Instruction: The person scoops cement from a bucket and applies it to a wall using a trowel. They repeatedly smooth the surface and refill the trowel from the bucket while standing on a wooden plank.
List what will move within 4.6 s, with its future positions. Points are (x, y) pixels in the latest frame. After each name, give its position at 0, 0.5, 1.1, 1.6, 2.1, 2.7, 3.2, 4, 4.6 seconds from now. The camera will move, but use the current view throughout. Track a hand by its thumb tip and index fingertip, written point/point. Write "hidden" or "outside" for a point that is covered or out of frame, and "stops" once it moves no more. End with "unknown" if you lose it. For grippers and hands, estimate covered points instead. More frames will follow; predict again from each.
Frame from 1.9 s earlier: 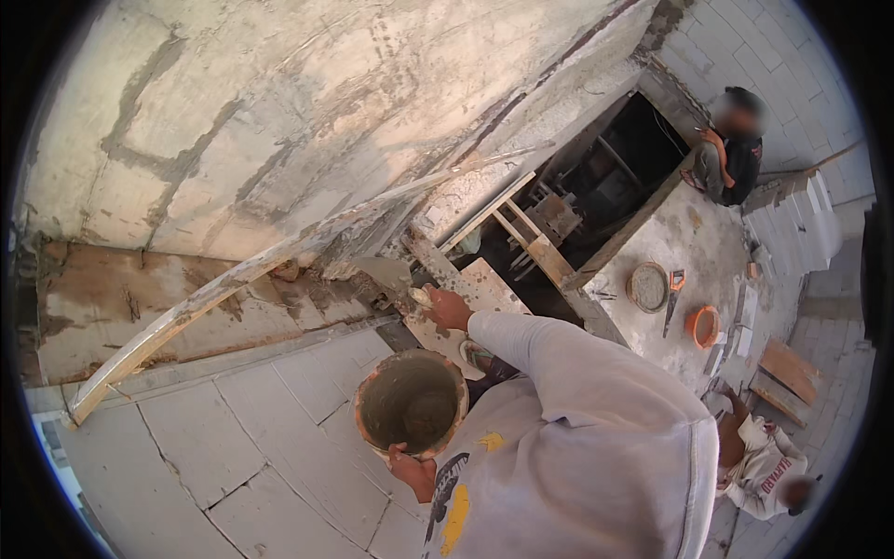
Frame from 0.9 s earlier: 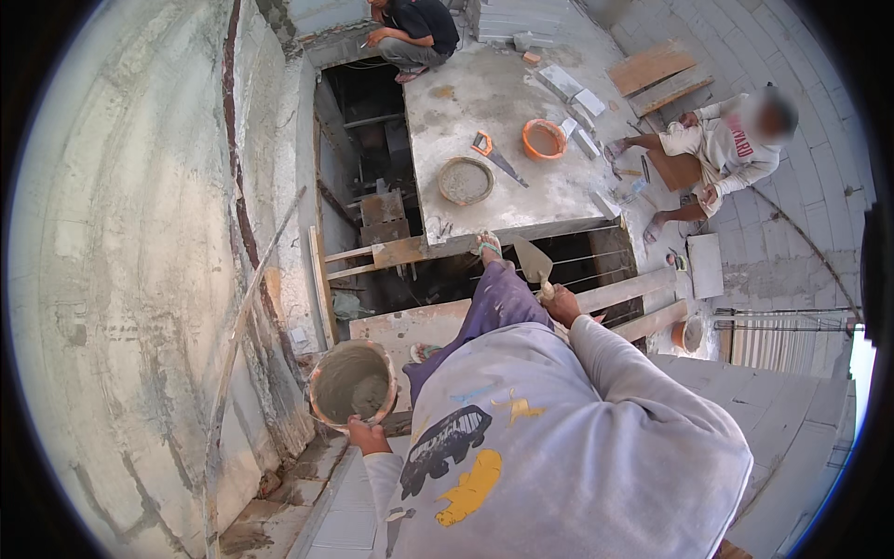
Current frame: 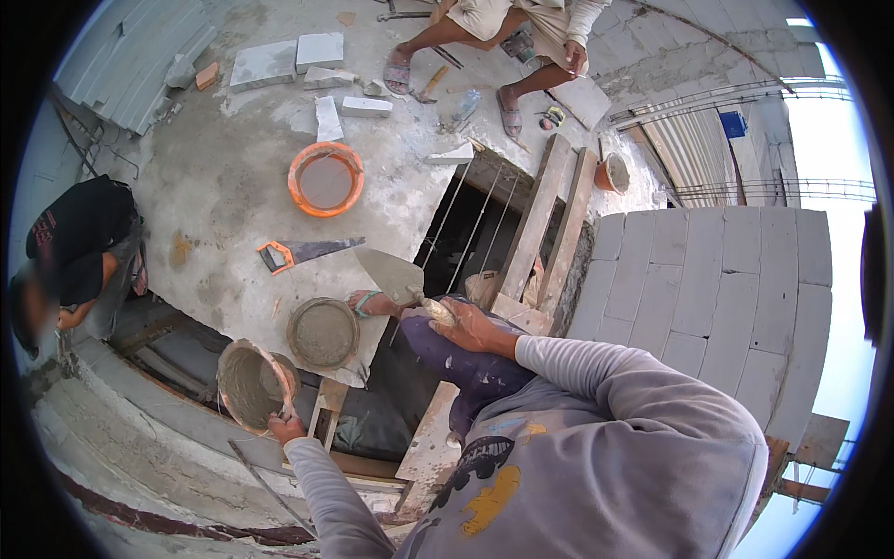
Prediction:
pointed steel trowel with wooden handle: (404, 285) (403, 269) (379, 300) (384, 286) (384, 257) (372, 272) (369, 331) (462, 469) (448, 476)
nearly empty cement-stained bucket: (257, 387) (107, 314) stops
bucket full of wet cement: (323, 333) (323, 333) (323, 333) (323, 333) (323, 333) (327, 344) (409, 439) (457, 474) (458, 473)
left hand: (275, 409)/(273, 403) (262, 350)/(268, 350) (390, 390)/(395, 380) (345, 341)/(341, 346) (371, 289)/(356, 282) (335, 332)/(333, 343) (408, 461)/(405, 458) (476, 488)/(474, 483) (543, 463)/(541, 458)
right hand: (431, 325)/(438, 310) (429, 304)/(440, 283) (421, 319)/(420, 294) (423, 304)/(421, 282) (424, 277)/(419, 248) (411, 284)/(408, 259) (411, 330)/(404, 313) (476, 465)/(460, 461) (451, 473)/(447, 470)

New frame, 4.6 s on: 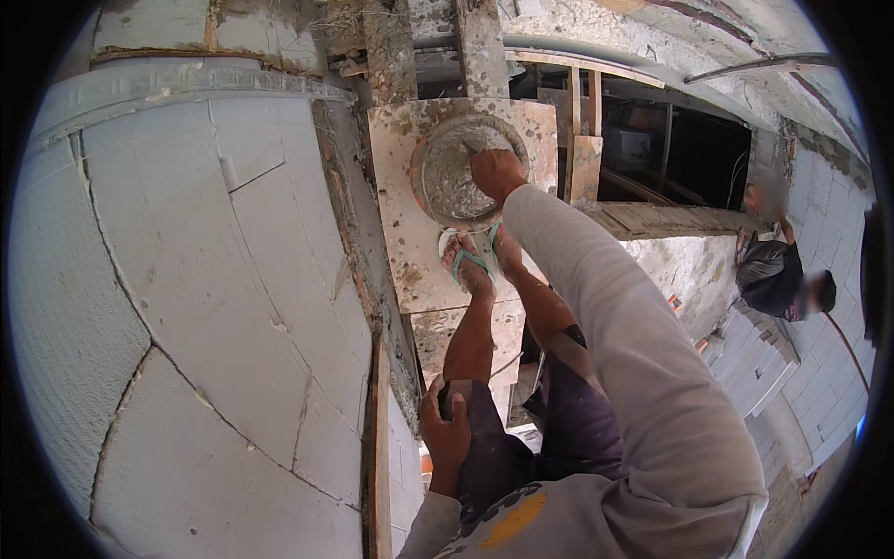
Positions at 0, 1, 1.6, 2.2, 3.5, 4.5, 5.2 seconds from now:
pointed steel trowel with wooden handle: (474, 152) (511, 173) (496, 193) (665, 314) hidden (497, 173) (602, 268)
left hand: (456, 393)/(438, 376) (467, 382)/(453, 372) (471, 382)/(458, 372) (473, 377)/(468, 367) (445, 449)/(440, 434) (499, 427)/(469, 412) (487, 406)/(453, 392)
right hand: (483, 172)/(486, 169) (535, 208)/(541, 190) (497, 214)/(507, 200) (724, 345)/(720, 284) unknown

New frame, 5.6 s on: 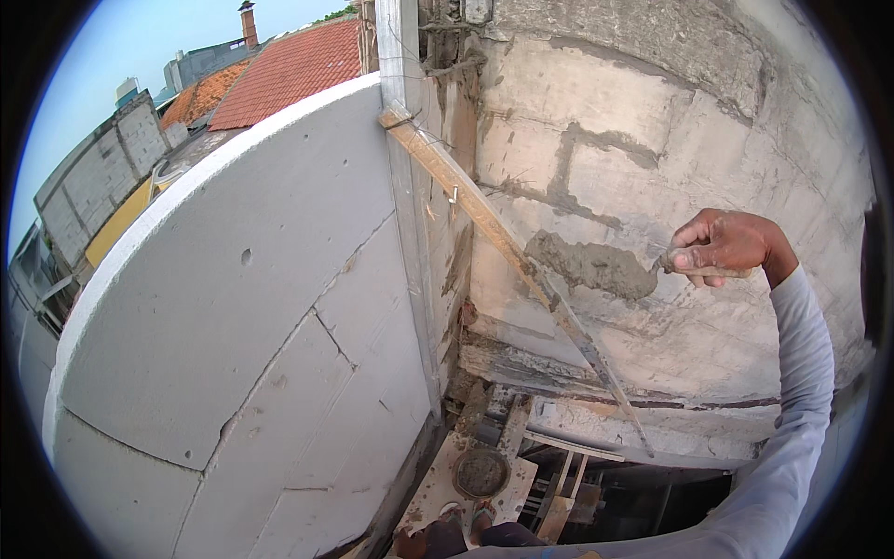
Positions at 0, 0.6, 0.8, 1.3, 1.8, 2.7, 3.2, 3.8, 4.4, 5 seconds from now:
pointed steel trowel with wooden handle: (622, 270) (483, 14) (579, 76) (515, 496) (498, 481) (490, 490) (504, 480) (615, 197) (553, 412) (523, 472)
left hand: (419, 528)/(411, 524) (412, 547)/(407, 547) outside/(413, 557) (445, 556)/(434, 546) outside/(432, 553) (442, 558)/(432, 545) (446, 547)/(433, 535) (416, 533)/(404, 530) (406, 539)/(399, 537) (436, 547)/(425, 535)
right hand: (674, 263)/(685, 280) (474, 31)/(489, 25) (579, 81)/(576, 98) (522, 513)/(525, 509) (492, 491)/(495, 493) (489, 496)/(493, 491) (521, 492)/(521, 483) (678, 198)/(681, 213) (508, 30)/(522, 24) (541, 490)/(545, 481)

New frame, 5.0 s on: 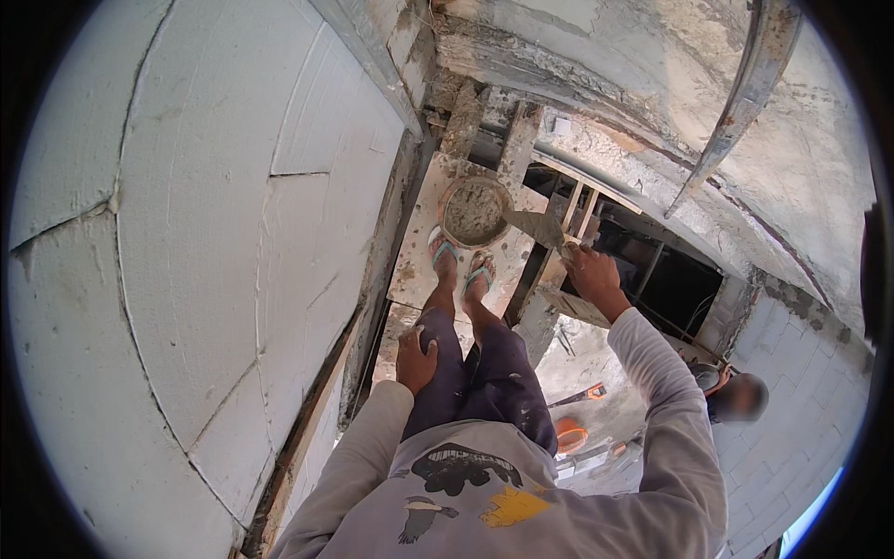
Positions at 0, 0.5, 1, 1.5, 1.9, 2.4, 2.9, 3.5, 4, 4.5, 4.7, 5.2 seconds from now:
pointed steel trowel with wooden handle: (542, 231) (498, 206) (496, 227) (526, 233) hidden hidden hidden (556, 251) (501, 198) (541, 265) (581, 347) (496, 433)
left hand: (433, 343)/(419, 325) (443, 350)/(425, 328) (436, 348)/(421, 324) (440, 325)/(422, 303) (412, 297)/(400, 290) (391, 285)/(381, 282) (382, 318)/(370, 308) (441, 354)/(425, 336) (454, 358)/(439, 337) (439, 321)/(428, 298) (444, 286)/(439, 260) (494, 229)/(494, 207)
right hand: (567, 265)/(571, 248) (495, 218)/(501, 218) (500, 237)/(507, 227) (553, 259)/(556, 238) unknown

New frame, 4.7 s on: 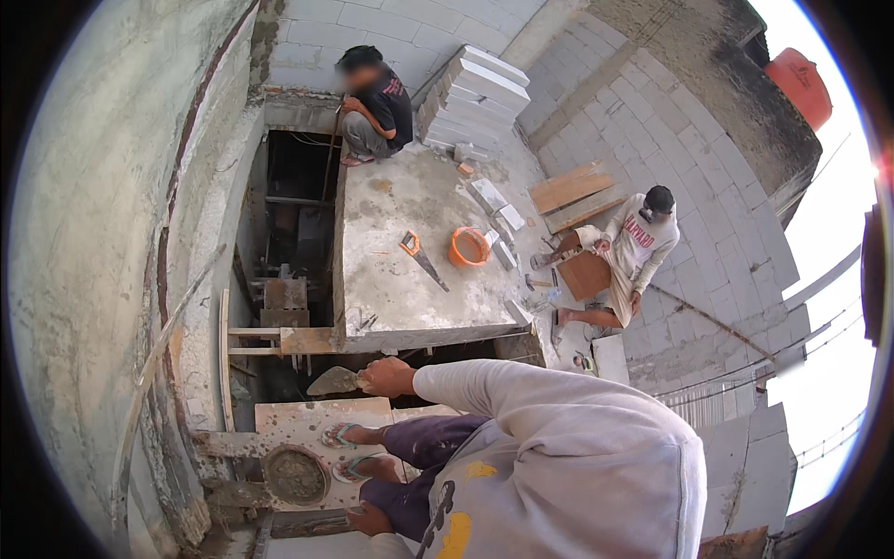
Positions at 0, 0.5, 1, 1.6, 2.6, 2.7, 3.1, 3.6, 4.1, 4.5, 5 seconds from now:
pointed steel trowel with wooden handle: (341, 380) (469, 393) (464, 390) (467, 419) (475, 415) (478, 414) (481, 417) (493, 403) (516, 301) (486, 237) (457, 245)
left hand: (360, 502)/(343, 511) (291, 510)/(278, 508) (308, 508)/(295, 505) (274, 485)/(263, 478) (297, 496)/(286, 489) (300, 492)/(289, 486) (295, 496)/(284, 490) (302, 503)/(290, 496) (307, 496)/(299, 497) (377, 456)/(366, 464) (425, 412)/(418, 431)
right hand: (366, 391)/(363, 377) (478, 407)/(483, 405) (472, 410)/(478, 410) (475, 433)/(480, 432) (482, 430)/(487, 426) (486, 431)/(491, 427) (490, 431)/(496, 429) (504, 425)/(508, 408) (518, 332)/(527, 330) (489, 256)/(492, 257) (472, 251)/(471, 249)

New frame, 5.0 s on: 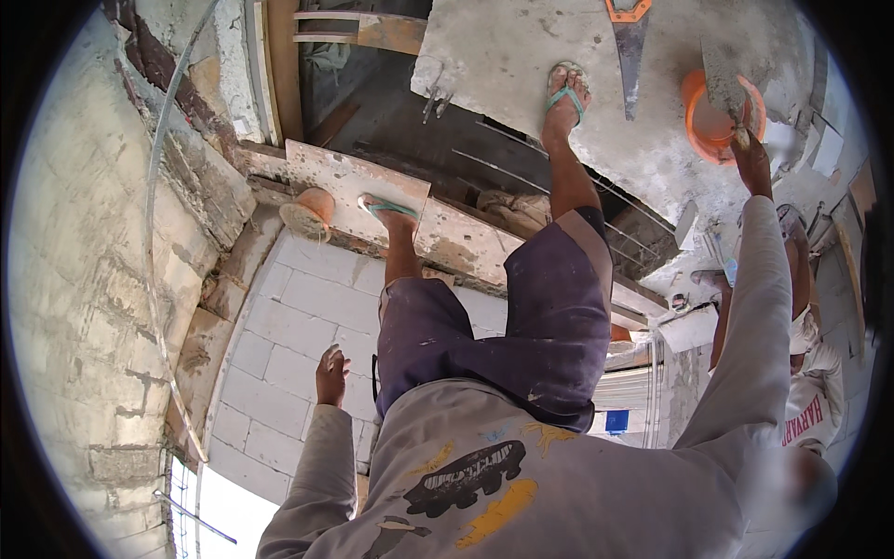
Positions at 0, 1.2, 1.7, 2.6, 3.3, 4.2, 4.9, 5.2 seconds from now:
pointed steel trowel with wooden handle: (726, 91) (302, 300) (306, 309) (307, 302) (305, 302) (278, 280) outside outside
bright orange water bucket: (721, 115) (293, 261) (316, 258) (321, 251) (319, 256) (292, 270) (516, 12) (548, 14)
left hand: (339, 355)/(337, 347) (353, 272)/(356, 265) (343, 288)/(351, 275) (347, 280)/(359, 267) (340, 286)/(354, 273) (349, 293)/(357, 281) (404, 297)/(401, 291) (412, 296)/(407, 290)
right hand: (732, 134)/(738, 122) (319, 309)/(308, 291) (312, 304)/(308, 294) (312, 296)/(309, 286) (308, 293)/(308, 287) (297, 308)/(299, 285) (517, 33)/(526, 5) (563, 17)/outside

